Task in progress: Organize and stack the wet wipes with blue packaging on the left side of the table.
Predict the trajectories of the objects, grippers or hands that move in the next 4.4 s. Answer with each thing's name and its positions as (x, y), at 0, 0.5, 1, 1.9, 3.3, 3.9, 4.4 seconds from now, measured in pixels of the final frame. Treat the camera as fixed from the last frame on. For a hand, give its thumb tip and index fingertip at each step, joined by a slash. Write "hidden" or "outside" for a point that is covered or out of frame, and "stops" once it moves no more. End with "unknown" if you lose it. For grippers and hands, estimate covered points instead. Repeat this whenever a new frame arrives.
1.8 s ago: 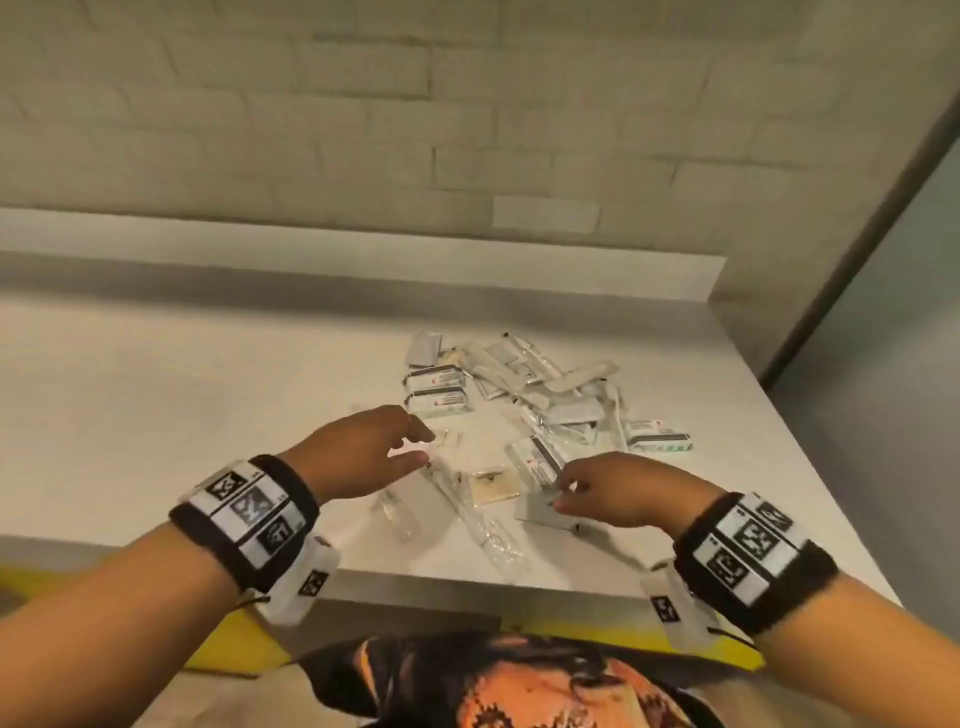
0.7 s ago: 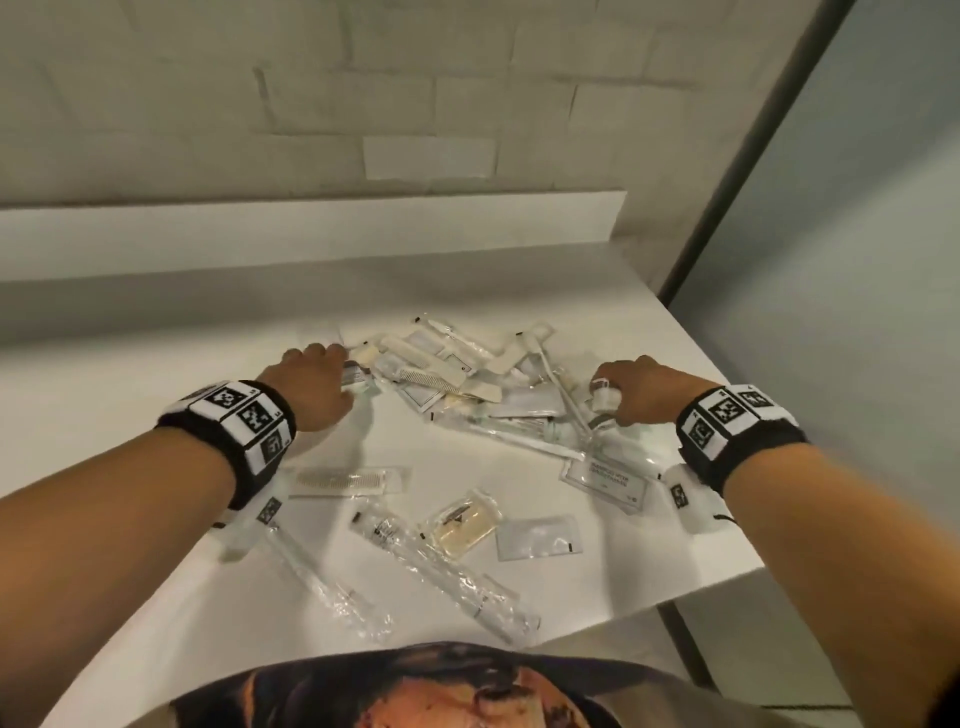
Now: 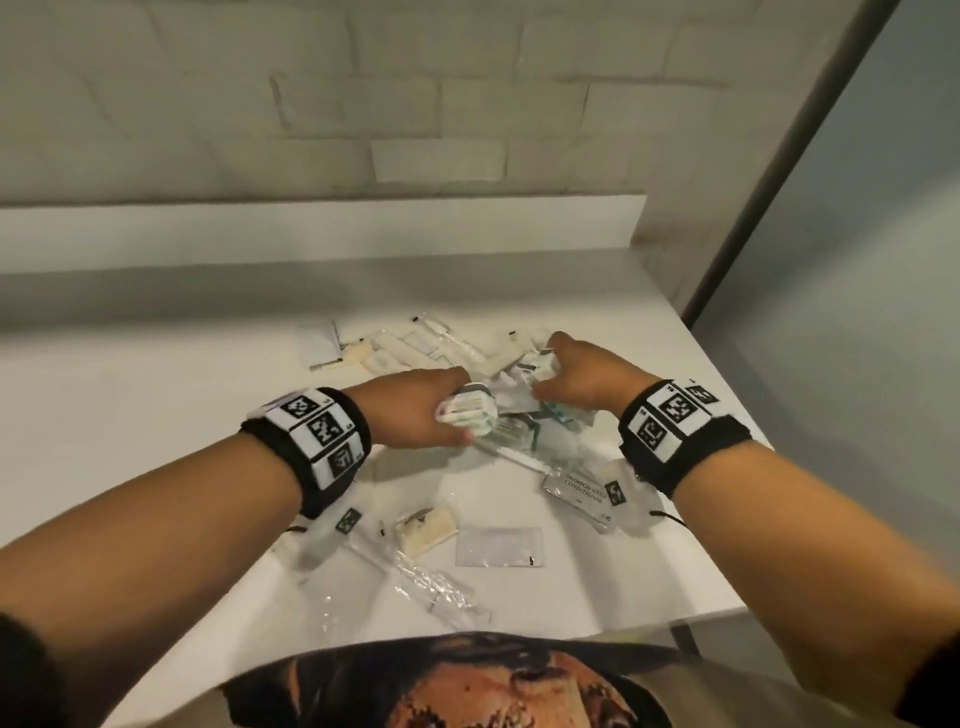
teal wet wipes pack: hidden hidden hidden hidden (104, 520) (104, 520) (167, 504)
teal wet wipes pack: (537, 368) (587, 392) (581, 451) (381, 568) (119, 475) (141, 466) (141, 472)
teal wet wipes pack: (468, 410) (536, 403) (529, 410) (315, 333) (151, 418) (130, 424) (140, 435)
left hand: (474, 438)/(469, 399) (525, 437)/(520, 376) (517, 432)/(517, 381) (327, 376)/(303, 320) (133, 417)/(153, 409) (121, 454)/(148, 402) (129, 456)/(148, 421)
right hand: (529, 388)/(543, 352) (572, 421)/(579, 380) (585, 482)/(565, 440) (388, 589)/(360, 541) (134, 481)/(145, 460) (156, 426)/(177, 417) (183, 482)/(220, 487)

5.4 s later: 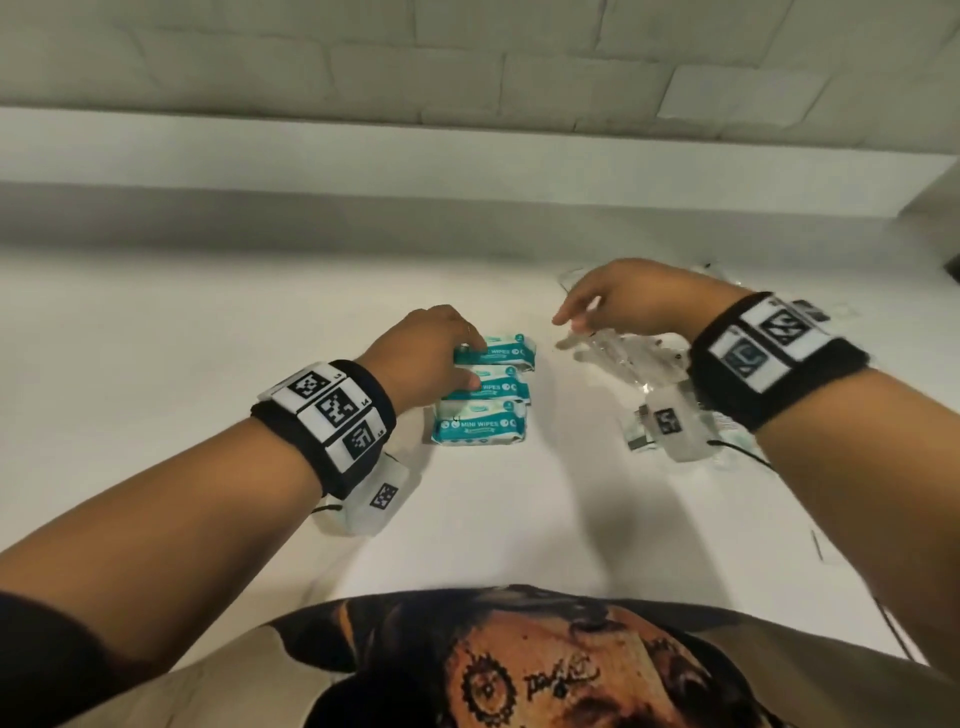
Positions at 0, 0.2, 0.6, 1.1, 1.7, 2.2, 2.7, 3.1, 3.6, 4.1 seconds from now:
teal wet wipes pack: hidden (670, 414) (567, 318) (486, 323) (502, 326) (502, 326) (502, 326) (502, 326) (502, 326) (485, 324)
teal wet wipes pack: (642, 432) (642, 432) (642, 432) (642, 432) (642, 431) (593, 410) (554, 411) (555, 365) (547, 338) (468, 304)
left hand: (480, 377)/(484, 342) (492, 370)/(504, 342) (472, 365)/(479, 351) (471, 365)/(480, 353) (491, 365)/(492, 332) (489, 369)/(490, 330) (486, 366)/(492, 328) (490, 366)/(495, 329) (488, 367)/(495, 331) (506, 424)/(502, 333)
right hand: (570, 327)/(553, 319) (693, 456)/(652, 392) (573, 337)/(564, 323) (483, 302)/(478, 305) (676, 465)/(635, 413) (589, 413)/(579, 389) (563, 418)/(532, 401) (566, 397)/(570, 347) (526, 350)/(550, 315) (501, 304)/(470, 296)

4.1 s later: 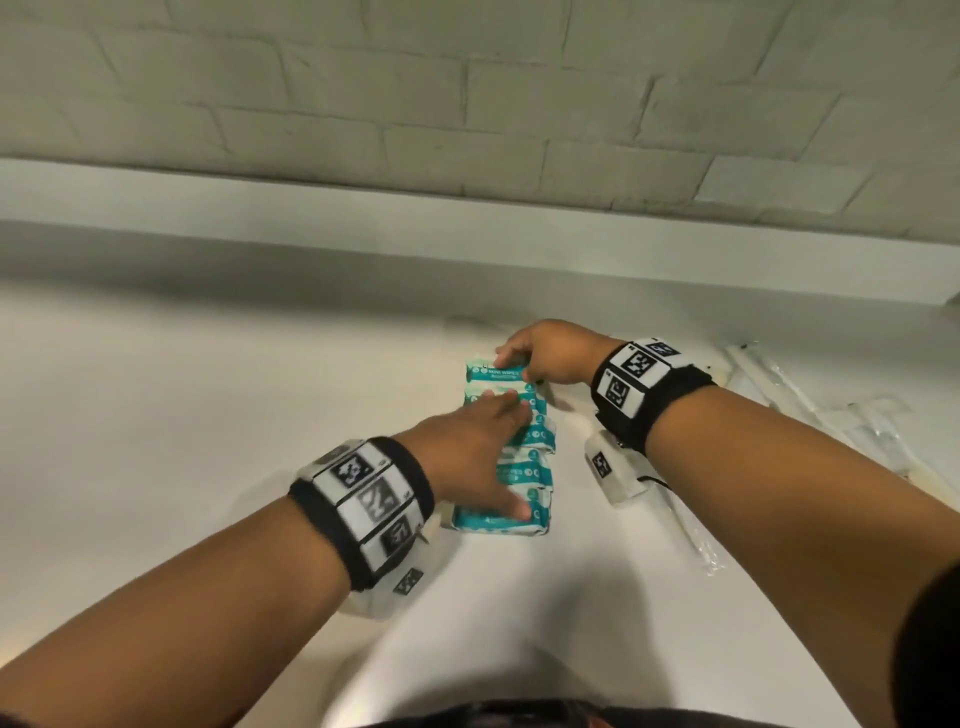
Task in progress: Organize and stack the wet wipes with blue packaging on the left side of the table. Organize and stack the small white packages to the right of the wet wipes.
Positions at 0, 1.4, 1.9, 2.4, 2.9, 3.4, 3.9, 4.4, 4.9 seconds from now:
teal wet wipes pack: (501, 513) (502, 345) (502, 345) (505, 347) (505, 346) (505, 346) (521, 352) (488, 347) (488, 347)
teal wet wipes pack: (523, 473) (505, 318) (505, 317) (506, 319) (506, 322) (506, 324) (525, 325) (501, 324) (501, 324)
teal wet wipes pack: (530, 437) (508, 292) (506, 288) (506, 287) (505, 290) (508, 296) (495, 305) (504, 302) (504, 302)
teal wet wipes pack: (513, 399) (507, 269) (507, 265) (506, 266) (506, 266) (508, 272) (495, 285) (504, 282) (504, 282)
teal wet wipes pack: (497, 374) (507, 253) (507, 253) (507, 253) (507, 253) (508, 259) stops
left hand: (529, 509)/(530, 409) (496, 219)/(473, 255) (476, 228)/(516, 266) (466, 270)/(514, 291) (461, 258)/(513, 287) (477, 224)/(515, 266) (507, 360)/(526, 300) (572, 397)/(576, 334) (745, 484)/(742, 459)
right hand: (530, 377)/(499, 365) (573, 269)/(563, 277) (552, 267)/(530, 275) (554, 300)/(527, 314) (550, 276)/(525, 295) (538, 251)/(518, 276) (507, 302)/(504, 283) (653, 339)/(634, 328) (897, 511)/(863, 460)

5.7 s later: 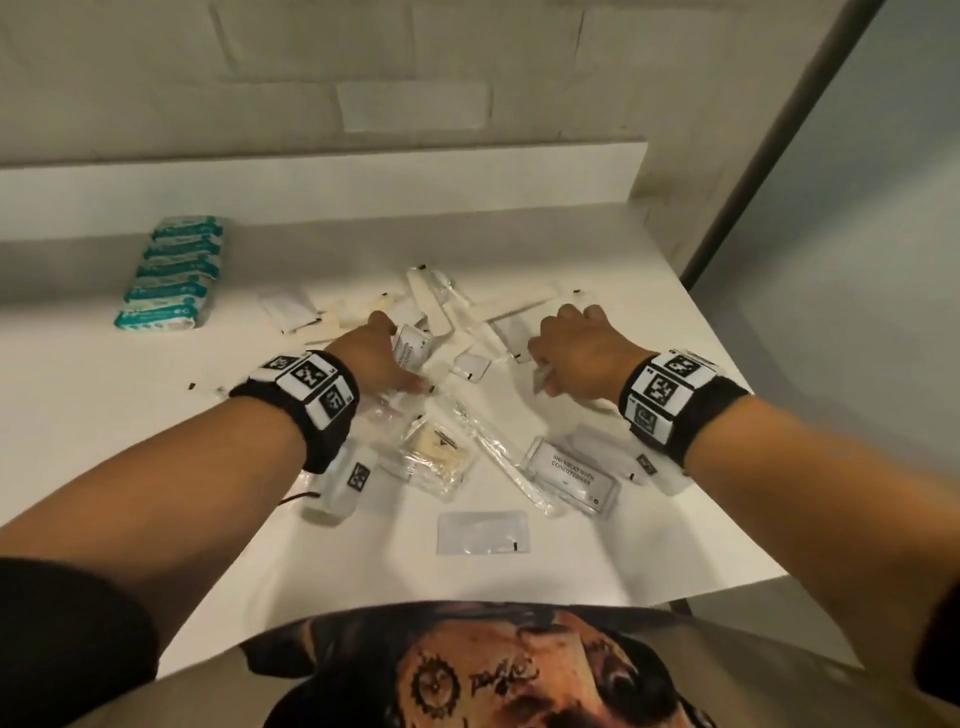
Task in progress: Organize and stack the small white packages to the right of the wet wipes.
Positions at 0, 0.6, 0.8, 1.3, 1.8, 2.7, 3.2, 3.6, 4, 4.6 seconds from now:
bunch of small white sachets: (411, 347) (487, 436) (475, 418) (402, 373) (331, 330) (328, 248) (289, 301) (288, 293) (292, 284) (267, 283)
left hand: (430, 383)/(392, 330) (489, 461)/(466, 443) (482, 441)/(468, 403) (375, 315)/(347, 317) (331, 339)/(309, 347) (306, 240)/(313, 244) (263, 286)/(293, 269) (279, 278)/(308, 266) (288, 269)/(326, 275) (292, 288)/(294, 252)
right hand: (547, 388)/(544, 365) (590, 480)/(581, 426) (560, 483)/(558, 428) (522, 370)/(525, 367) (484, 312)/(460, 299) (329, 226)/(324, 232) (271, 282)/(280, 268) (232, 254)/(276, 251) (242, 251)/(246, 242) (274, 297)/(306, 288)

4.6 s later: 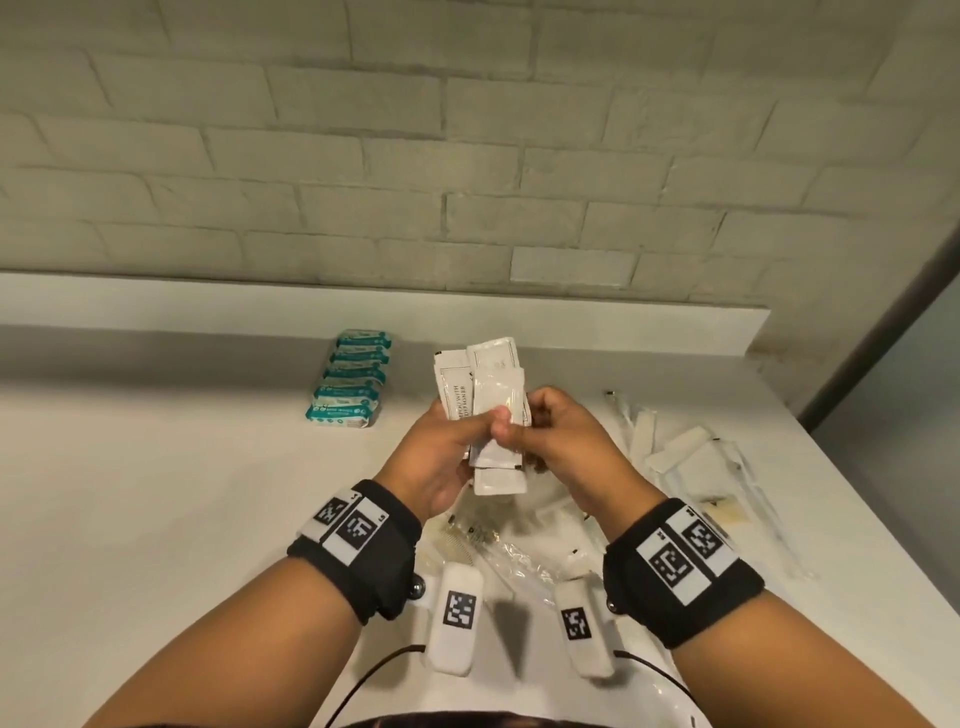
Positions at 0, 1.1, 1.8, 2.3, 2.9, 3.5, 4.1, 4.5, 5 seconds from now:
bunch of small white sachets: (483, 408) (491, 424) (505, 412) (472, 407) (487, 416) (498, 400) (484, 421) (486, 430) (500, 416)
left hand: (508, 417)/(503, 384) (512, 444)/(514, 403) (500, 439)/(508, 406) (457, 381)/(481, 375) (487, 413)/(496, 405) (501, 421)/(506, 385) (457, 414)/(478, 397) (495, 444)/(490, 436) (483, 415)/(499, 408)
right hand: (494, 423)/(510, 415) (553, 392)/(538, 369) (518, 398)/(513, 380) (526, 420)/(526, 398) (540, 421)/(513, 426) (523, 408)/(516, 384) (525, 475)/(515, 440) (502, 457)/(495, 436) (518, 463)/(509, 420)

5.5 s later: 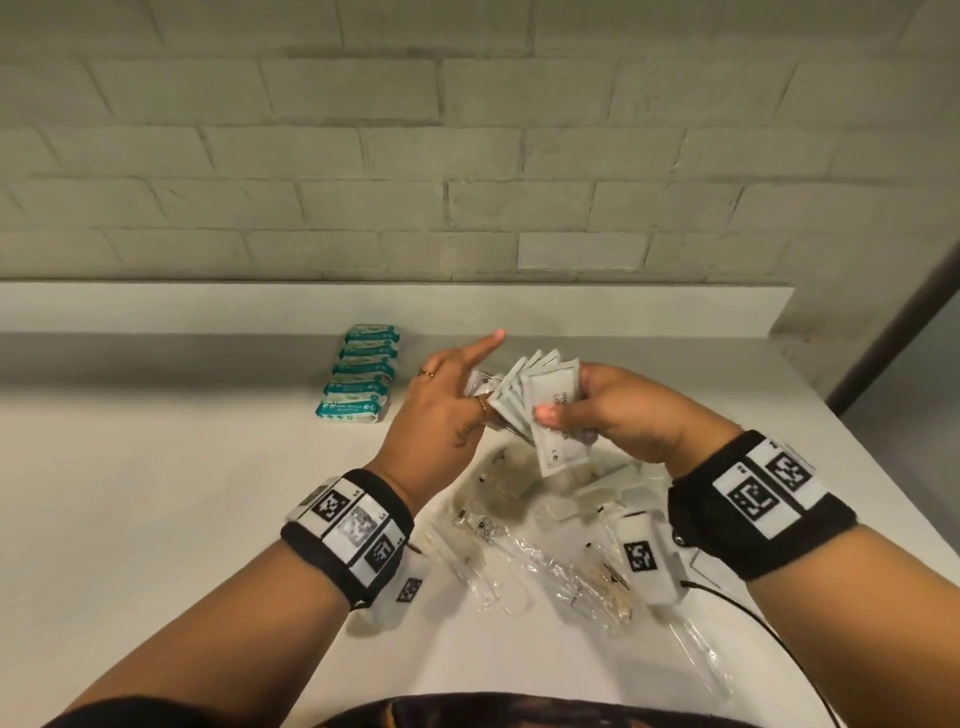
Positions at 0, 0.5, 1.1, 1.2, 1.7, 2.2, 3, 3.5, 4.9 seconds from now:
bunch of small white sachets: (537, 405) (537, 387) (549, 380) (558, 372) (485, 407) (491, 425) (454, 387) (466, 407) (465, 333)
left hand: (478, 407)/(516, 399) (489, 378)/(494, 388) (491, 375)/(486, 350) (496, 380)/(501, 367) (499, 369)/(508, 370) (520, 361)/(542, 367) (433, 353)/(437, 357) (452, 415)/(448, 375) (442, 313)/(443, 318)
right hand: (532, 418)/(522, 409) (542, 384)/(539, 355) (542, 369)/(522, 362) (544, 363)/(541, 344) (470, 444)/(495, 291) (482, 476)/(451, 321) (472, 423)/(472, 397) (485, 428)/(475, 383) (488, 326)/(486, 328)

